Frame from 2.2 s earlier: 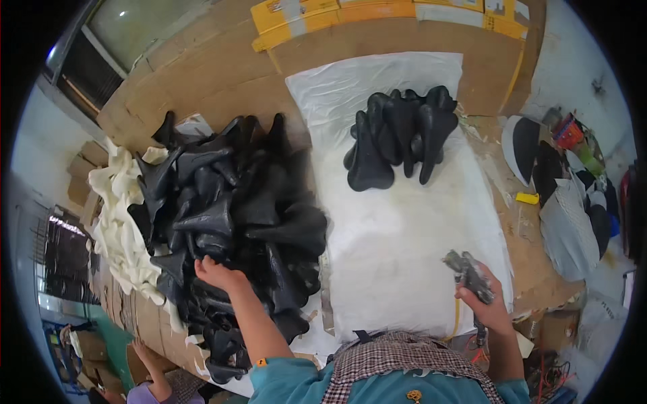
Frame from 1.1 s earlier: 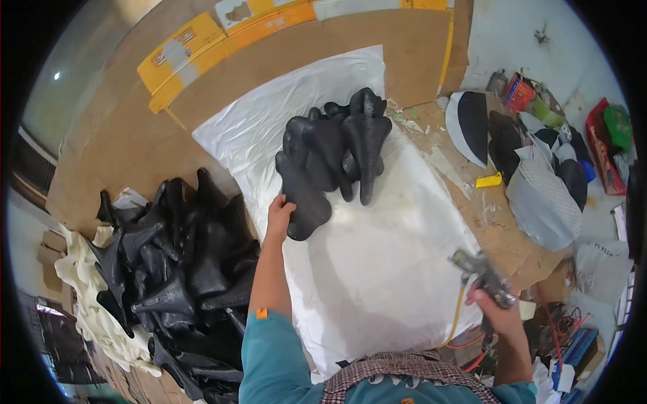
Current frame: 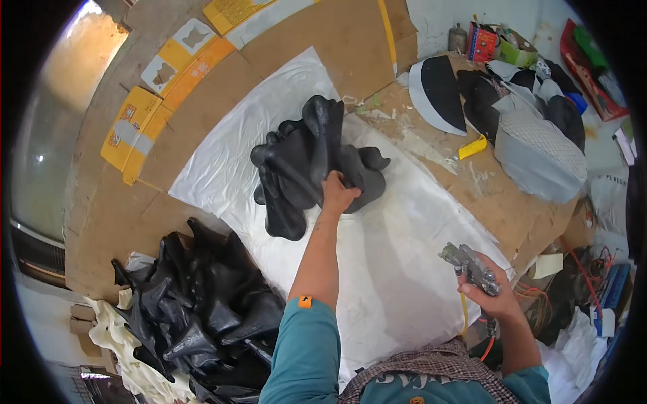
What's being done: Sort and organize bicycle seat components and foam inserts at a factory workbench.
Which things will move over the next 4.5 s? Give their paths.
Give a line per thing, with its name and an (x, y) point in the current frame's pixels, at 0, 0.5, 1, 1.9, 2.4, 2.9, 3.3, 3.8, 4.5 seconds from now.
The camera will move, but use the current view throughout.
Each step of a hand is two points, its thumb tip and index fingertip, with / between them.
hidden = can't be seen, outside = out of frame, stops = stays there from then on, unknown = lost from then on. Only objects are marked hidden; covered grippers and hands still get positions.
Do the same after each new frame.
metal spray gun: (471, 268) (497, 238) (475, 258) (461, 277) (443, 271) (435, 272) (444, 271) (481, 357) (472, 370)
black bicycle saddle: (361, 180) (318, 239) (336, 166) (354, 148) (169, 255) hidden hidden hidden hidden
black bicycle saddle: (325, 126) (325, 126) (325, 126) (325, 126) (325, 126) (358, 127) (339, 204) (345, 245) (323, 260)
left hand: (356, 191)/(342, 174) (313, 240)/(302, 227) (320, 169)/(314, 153) (356, 156)/(333, 141) (151, 283)/(159, 273) (352, 165)/(342, 148) (351, 239)/(352, 231) (318, 277)/(312, 270) (284, 255)/(280, 245)
right hand: (465, 288)/(466, 258) (486, 260)/(487, 232) (469, 277)/(468, 249) (454, 295)/(457, 268) (439, 287)/(440, 262) (431, 287)/(431, 263) (440, 288)/(440, 264) (476, 377)/(476, 343) (462, 392)/(469, 357)

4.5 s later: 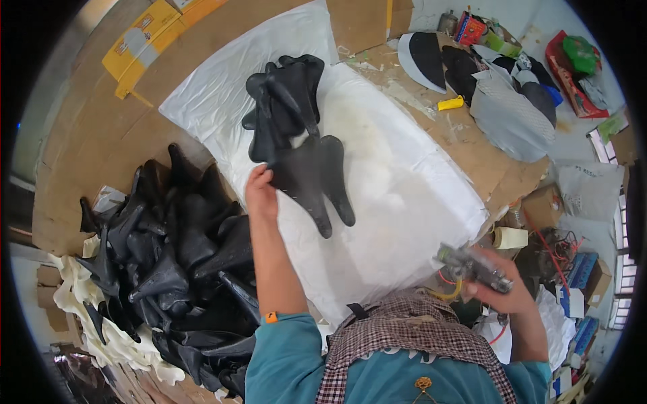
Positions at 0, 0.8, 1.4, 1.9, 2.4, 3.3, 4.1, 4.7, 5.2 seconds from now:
metal spray gun: (475, 267) (499, 181) (457, 183) (442, 195) (423, 198) (446, 175) (430, 166) (424, 153) (407, 201)
black bicycle saddle: (308, 180) (323, 174) (327, 160) (320, 130) hidden hidden hidden hidden hidden
black bicycle saddle: (291, 91) (291, 91) (291, 91) (291, 91) (291, 91) (280, 94) (220, 202) hidden hidden
black bicycle saddle: hidden hidden hidden hidden (270, 137) (270, 137) (270, 137) (260, 129) (249, 145)
left hand: (269, 174)/(266, 164) (300, 173)/(293, 168) (303, 151)/(294, 137) (293, 122)/(282, 112) (130, 229)/(133, 230) (268, 108)/(265, 106) (213, 217)/(207, 216) (231, 133)/(235, 118) (234, 148)/(233, 140)
right hand: (470, 292)/(469, 255) (491, 210)/(487, 169) (454, 201)/(449, 174) (442, 212)/(438, 188) (424, 214)/(417, 192) (452, 195)/(440, 166) (424, 196)/(420, 154) (421, 184)/(418, 147) (413, 224)/(402, 189)

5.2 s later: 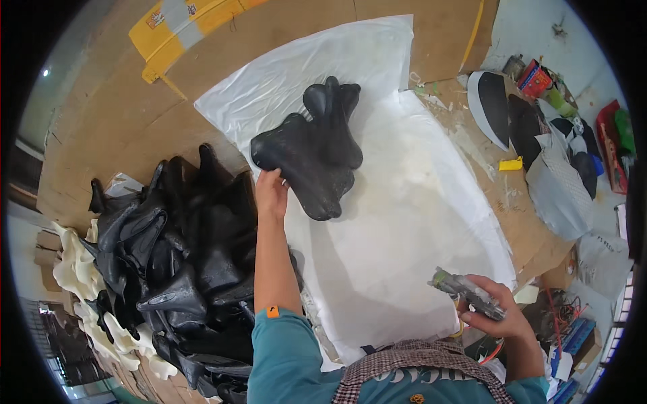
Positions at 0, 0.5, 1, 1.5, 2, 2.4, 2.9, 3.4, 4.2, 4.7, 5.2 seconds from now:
metal spray gun: (468, 293) (515, 245) (479, 258) (496, 247) (473, 250) (471, 253) (451, 266) (451, 270) (480, 249) (474, 244) (438, 258)
black bicycle saddle: (293, 162) (253, 190) hidden hidden hidden hidden hidden hidden hidden hidden hidden
black bicycle saddle: (341, 136) (341, 136) (340, 141) (264, 196) hidden hidden hidden hidden hidden hidden hidden
black bicycle saddle: (317, 100) (317, 100) (317, 100) (317, 100) (322, 127) (351, 115) (364, 116) (235, 170) hidden hidden hidden
black bicycle saddle: hidden hidden hidden hidden (338, 173) (338, 173) (338, 173) (334, 242) (303, 241) (238, 219) hidden
left hand: (280, 168)/(279, 157) (239, 205)/(235, 195) (326, 133)/(327, 126) (251, 209)/(245, 194) (294, 146)/(290, 140) (319, 134)/(320, 127) (334, 129)/(332, 125) (220, 184)/(209, 185) (317, 263)/(323, 259) (213, 239)/(212, 233) (285, 158)/(284, 159)
right hand: (467, 318)/(466, 278) (502, 279)/(509, 229) (471, 282)/(474, 244) (487, 274)/(492, 232) (469, 266)/(467, 234) (470, 264)/(468, 237) (452, 278)/(451, 252) (452, 287)/(452, 259) (482, 267)/(480, 232) (474, 263)/(472, 231) (441, 273)/(439, 245)

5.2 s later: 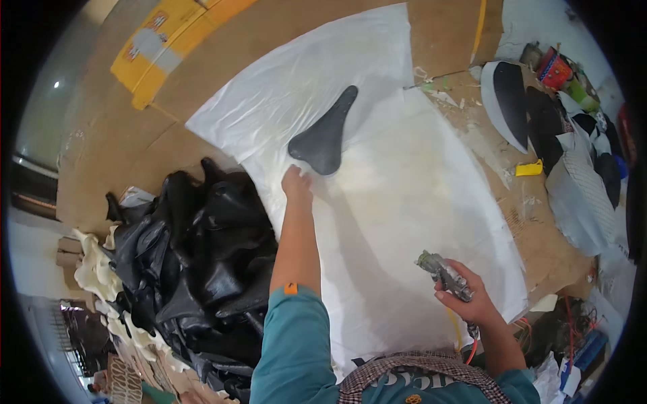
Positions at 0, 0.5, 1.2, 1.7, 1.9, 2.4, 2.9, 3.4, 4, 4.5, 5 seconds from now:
metal spray gun: (445, 275) (448, 293) (506, 223) (514, 248) stops
black bicycle saddle: (323, 139) (320, 180) hidden hidden hidden hidden hidden hidden hidden hidden hidden
left hand: (291, 163)/(293, 163) (247, 184)/(256, 177) (301, 271)/(308, 261) (422, 292)/(421, 285) (486, 269)/(473, 269) (628, 249)/(625, 248) unknown
right hand: (440, 295)/(442, 264) (444, 308)/(447, 278) (492, 263)/(500, 236) (576, 315)/(580, 306) (602, 320)/(605, 316) unknown

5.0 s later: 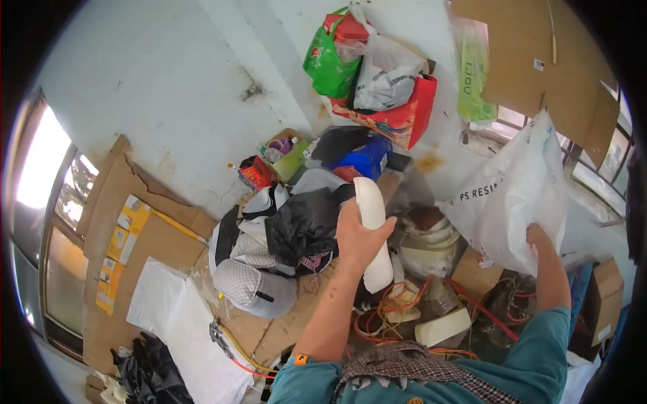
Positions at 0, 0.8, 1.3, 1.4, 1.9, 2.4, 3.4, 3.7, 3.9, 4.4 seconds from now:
white foam saddle insert: (373, 232) (401, 250) (377, 270) (370, 272) (355, 289) (308, 312) (222, 321) hidden hidden hidden
white foam saddle insert: hidden (472, 203) (407, 232) (398, 236) (370, 247) (308, 270) (231, 315) hidden hidden hidden
left hand: (389, 220)/(368, 201) (414, 225)/(399, 209) (378, 243)/(372, 215) (368, 242)/(361, 216) (313, 256)/(326, 222) (253, 284)/(273, 255) (197, 304)/(205, 300) (242, 253)/(243, 252) (446, 217)/(438, 197) (485, 224)/(485, 208)
right hand: (531, 221)/(532, 218) (508, 251)/(523, 224) (430, 284)/(436, 260) (420, 296)/(424, 270) (423, 283)/(442, 239) (363, 299)/(372, 249) (351, 318)/(352, 303) (522, 244)/(528, 230) (482, 254)/(480, 243) (513, 195)/(514, 196)

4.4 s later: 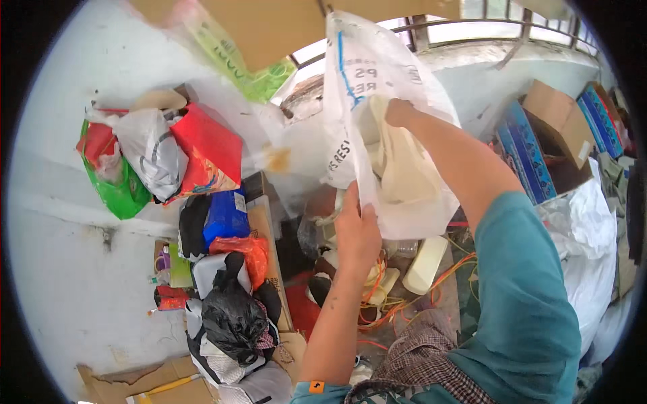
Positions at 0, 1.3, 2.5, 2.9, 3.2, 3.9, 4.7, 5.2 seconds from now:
white woven resin sack: (389, 131) (387, 139) (402, 146) stops
white foam saddle insert: hidden hidden (192, 380) (219, 400) outside (276, 400) (271, 400) outside
stack of white foam saddle inserts: hidden hidden (283, 369) (274, 394) outside outside outside outside
left hand: (371, 205)/(359, 182) (351, 215)/(345, 194) (244, 351)/(209, 335) (254, 389)/(234, 379) outside/(273, 398) outside outside outside
right hand: (388, 117)/(390, 115) (378, 129)/(380, 104) (216, 380)/(169, 379) outside/(206, 400) outside (296, 402)/(268, 391) (271, 399)/(255, 384) outside/(278, 403)

